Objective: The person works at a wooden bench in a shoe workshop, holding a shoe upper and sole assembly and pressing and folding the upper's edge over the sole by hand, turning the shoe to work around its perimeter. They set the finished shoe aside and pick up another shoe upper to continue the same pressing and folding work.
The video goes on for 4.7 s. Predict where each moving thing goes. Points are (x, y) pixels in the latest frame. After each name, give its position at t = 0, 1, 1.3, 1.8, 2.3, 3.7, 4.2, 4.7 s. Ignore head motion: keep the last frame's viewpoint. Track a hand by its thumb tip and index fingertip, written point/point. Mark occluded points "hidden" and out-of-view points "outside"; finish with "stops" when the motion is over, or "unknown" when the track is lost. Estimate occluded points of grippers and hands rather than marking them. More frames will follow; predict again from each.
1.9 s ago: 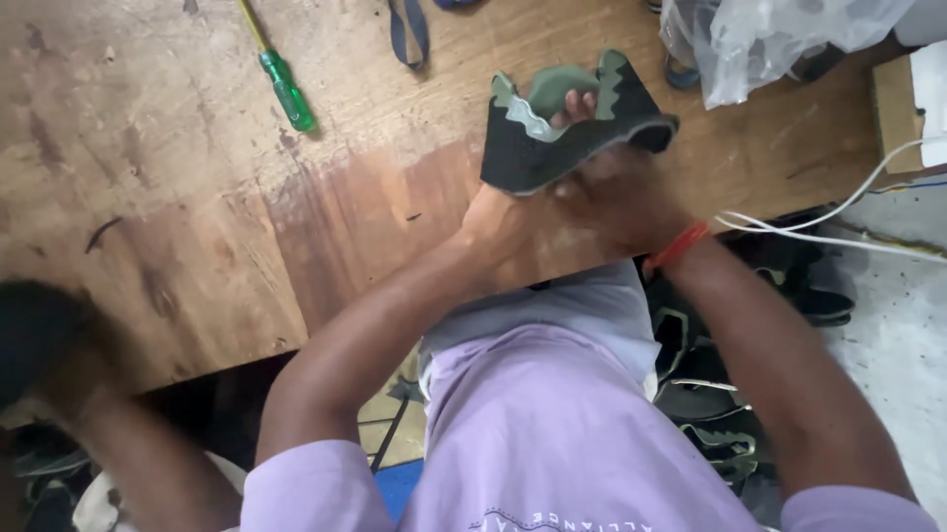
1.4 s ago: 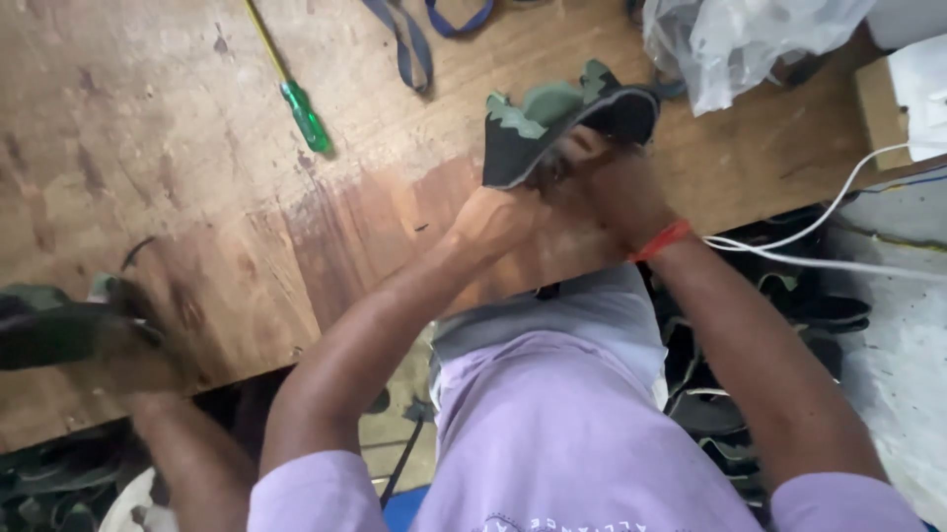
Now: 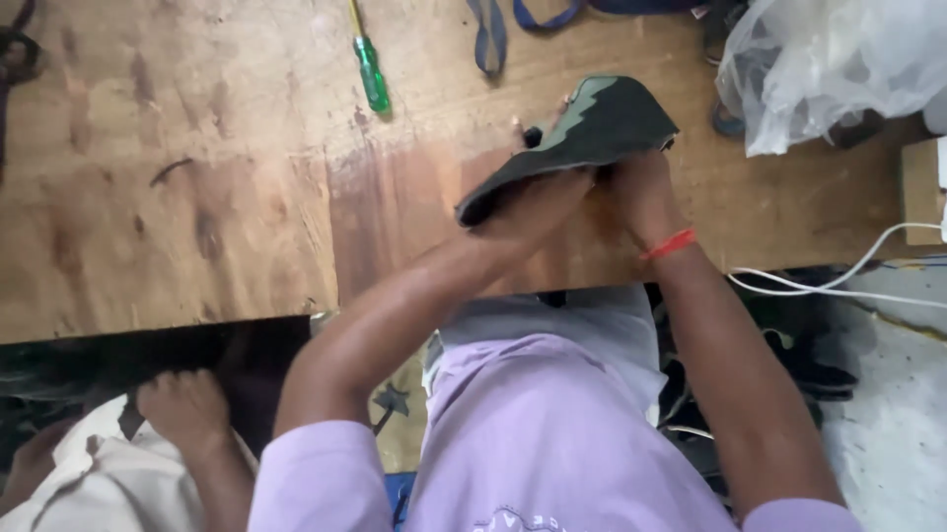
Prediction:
black and green shoe upper: (580, 140) (581, 129) (568, 122) (579, 170) (572, 178) (556, 134) (623, 153) (648, 166)
left hand: (575, 162)/(587, 119) (592, 145)/(606, 113) (593, 146)/(594, 144) (591, 182)/(580, 136) (577, 208)/(579, 164) (604, 223)/(610, 170) (607, 175)/(591, 113) (614, 208)/(610, 153)
right hand: (603, 164)/(597, 143) (607, 185)/(609, 172) (598, 165)/(603, 162) (594, 218)/(599, 205) (569, 259)/(584, 203) (636, 159)/(628, 109) (575, 256)/(581, 250) (618, 185)/(620, 153)

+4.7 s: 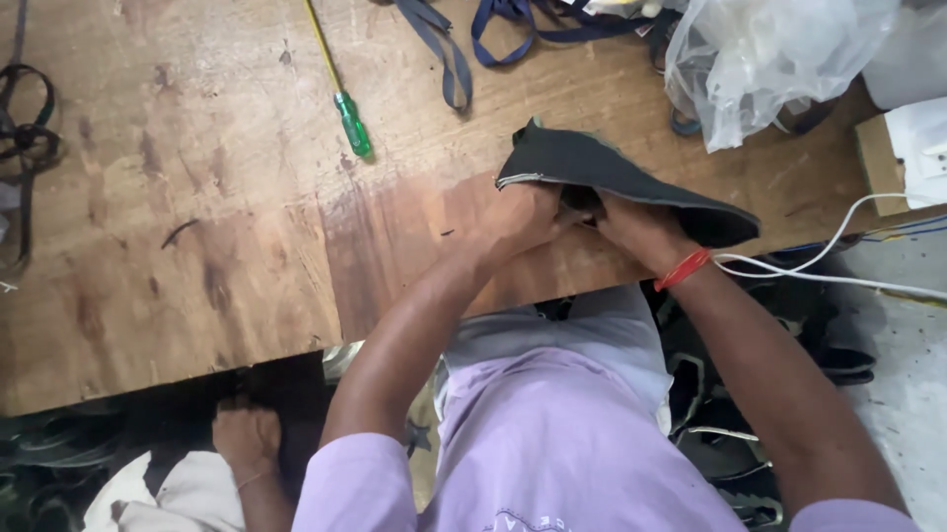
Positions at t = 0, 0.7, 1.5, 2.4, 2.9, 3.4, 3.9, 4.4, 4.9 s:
left hand: (586, 219)/(576, 170) (557, 193)/(562, 161) (560, 205)/(566, 180) (591, 244)/(583, 199) (590, 278)/(602, 213) (591, 291)/(588, 241) (587, 291)/(609, 267) (564, 213)/(570, 167) (596, 296)/(597, 283)
right hand: (592, 198)/(588, 169) (548, 201)/(560, 149) (602, 177)/(597, 152) (596, 244)/(587, 223) (614, 192)/(607, 176) (570, 219)/(565, 199) (575, 211)/(559, 201) (759, 189)/(744, 167) (633, 219)/(635, 192)

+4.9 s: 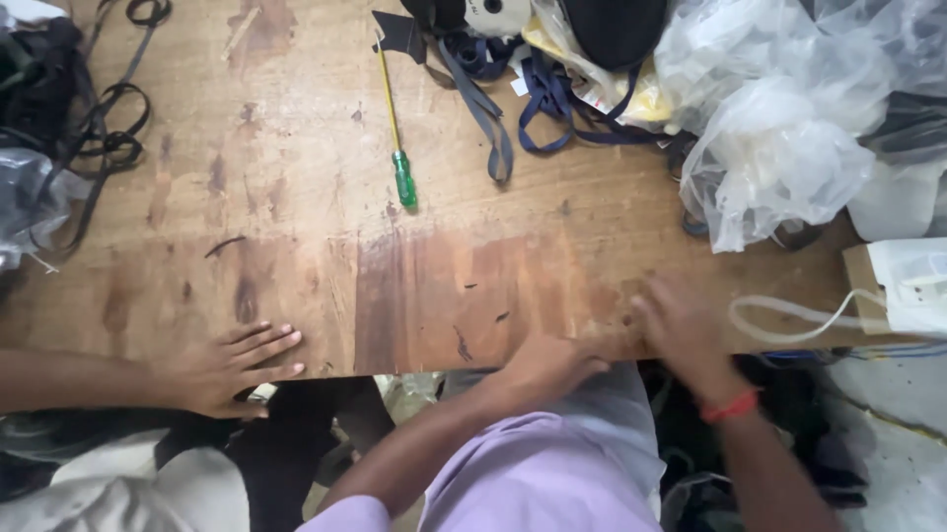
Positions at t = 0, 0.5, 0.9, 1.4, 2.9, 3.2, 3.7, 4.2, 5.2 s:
black and green shoe upper: hidden hidden hidden hidden (331, 9) (346, 140) (359, 155) (359, 155) (373, 128)
green-handled screwdriver: (395, 130) (395, 130) (395, 130) (383, 114) (299, 70) (254, 283) (275, 269) (420, 162) (439, 140)
left hand: (600, 366)/(602, 356) (500, 327)/(514, 311) (506, 273)/(511, 275) (408, 164)/(382, 155) (311, 152)/(306, 143) (261, 351)/(251, 321) (310, 293)/(291, 278) (467, 207)/(465, 182) (443, 174)/(415, 156)
right hand: (642, 302)/(646, 280) (616, 313)/(620, 288) (616, 313)/(620, 289) (594, 304)/(601, 274) (588, 310)/(597, 280) (597, 322)/(606, 292) (598, 336)/(605, 306) (604, 328)/(611, 299) (608, 328)/(616, 300)

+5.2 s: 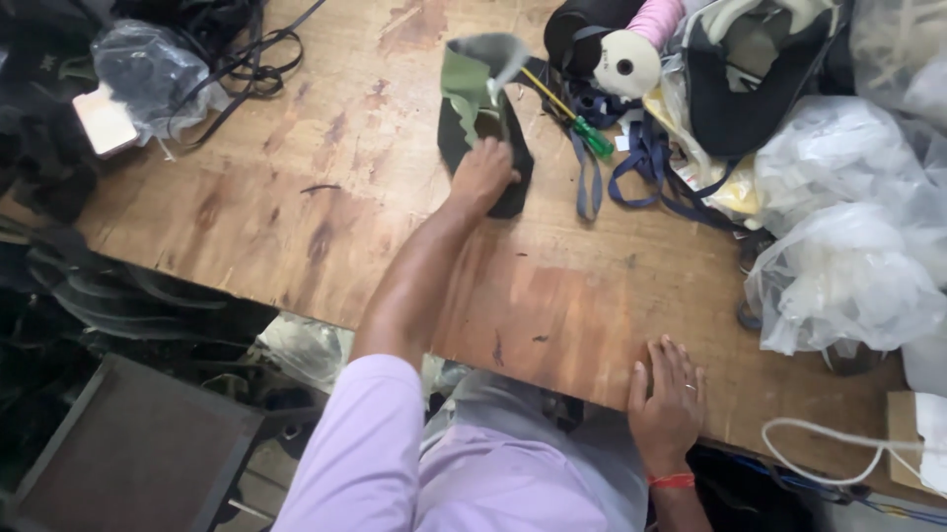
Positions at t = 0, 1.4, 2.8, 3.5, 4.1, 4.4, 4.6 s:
black and green shoe upper: (484, 121) (659, 304) (664, 278) (659, 296) (653, 275) (676, 271) (671, 271)
left hand: (525, 182)/(505, 159) (598, 231)/(599, 221) (614, 308)/(618, 303) (621, 343)/(628, 326) (627, 352)/(629, 320) (635, 336)/(637, 304) (633, 339)/(636, 308)
right hand: (639, 365)/(654, 341) (700, 358)/(706, 335) (643, 318)/(653, 305) (639, 326)/(670, 321) (630, 305)/(637, 282) (646, 294)/(658, 265) (640, 300)/(645, 294)

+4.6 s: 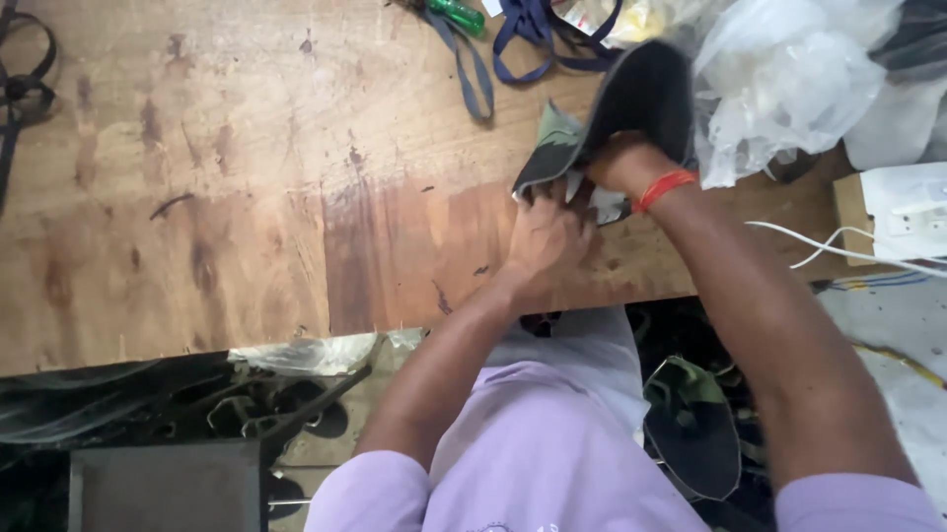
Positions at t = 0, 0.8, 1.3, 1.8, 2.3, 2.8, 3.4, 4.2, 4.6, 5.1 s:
black and green shoe upper: (610, 126) (591, 169) (603, 167) (586, 121) (599, 162) (607, 148) (623, 139) (615, 147) (619, 190) (612, 177)
left hand: (594, 216)/(586, 181) (600, 206)/(600, 167) (586, 226)/(590, 198) (558, 165)/(561, 150) (565, 224)/(581, 208) (597, 170)/(589, 172) (605, 190)/(620, 157) (592, 197)/(607, 166) (589, 253)/(607, 224) (567, 253)/(568, 248)
right hand: (587, 162)/(590, 153) (600, 189)/(602, 162) (592, 201)/(588, 191) (599, 212)/(585, 180) (595, 216)/(595, 172) (611, 205)/(611, 201) (629, 207)/(632, 160) (621, 211)/(624, 169) (620, 247)/(612, 203) (624, 212)/(616, 184)

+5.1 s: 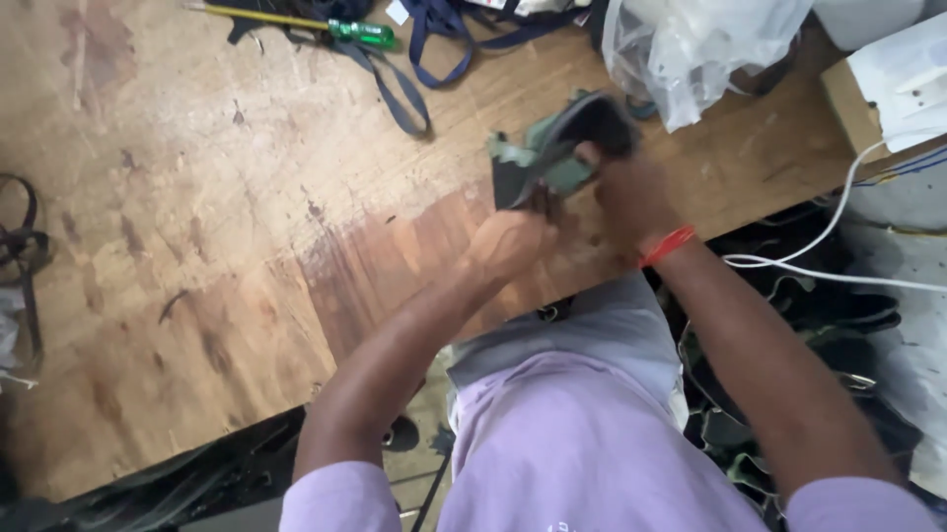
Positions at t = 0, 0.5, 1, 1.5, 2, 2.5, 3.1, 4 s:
black and green shoe upper: (562, 148) (554, 141) (476, 150) (487, 164) (506, 155) (506, 151) (507, 162) (505, 160)
left hand: (542, 235)/(543, 230) (549, 215)/(552, 188) (485, 169)/(492, 155) (508, 191)/(507, 151) (516, 162)/(519, 139) (526, 164)/(528, 141) (516, 175)/(504, 142) (496, 197)/(499, 166)
right hand: (579, 184)/(562, 157) (520, 190)/(507, 153) (523, 173)/(520, 157) (527, 187)/(512, 169) (545, 177)/(547, 166) (541, 182)/(544, 171) (545, 203)/(548, 193) (517, 240)/(516, 184)

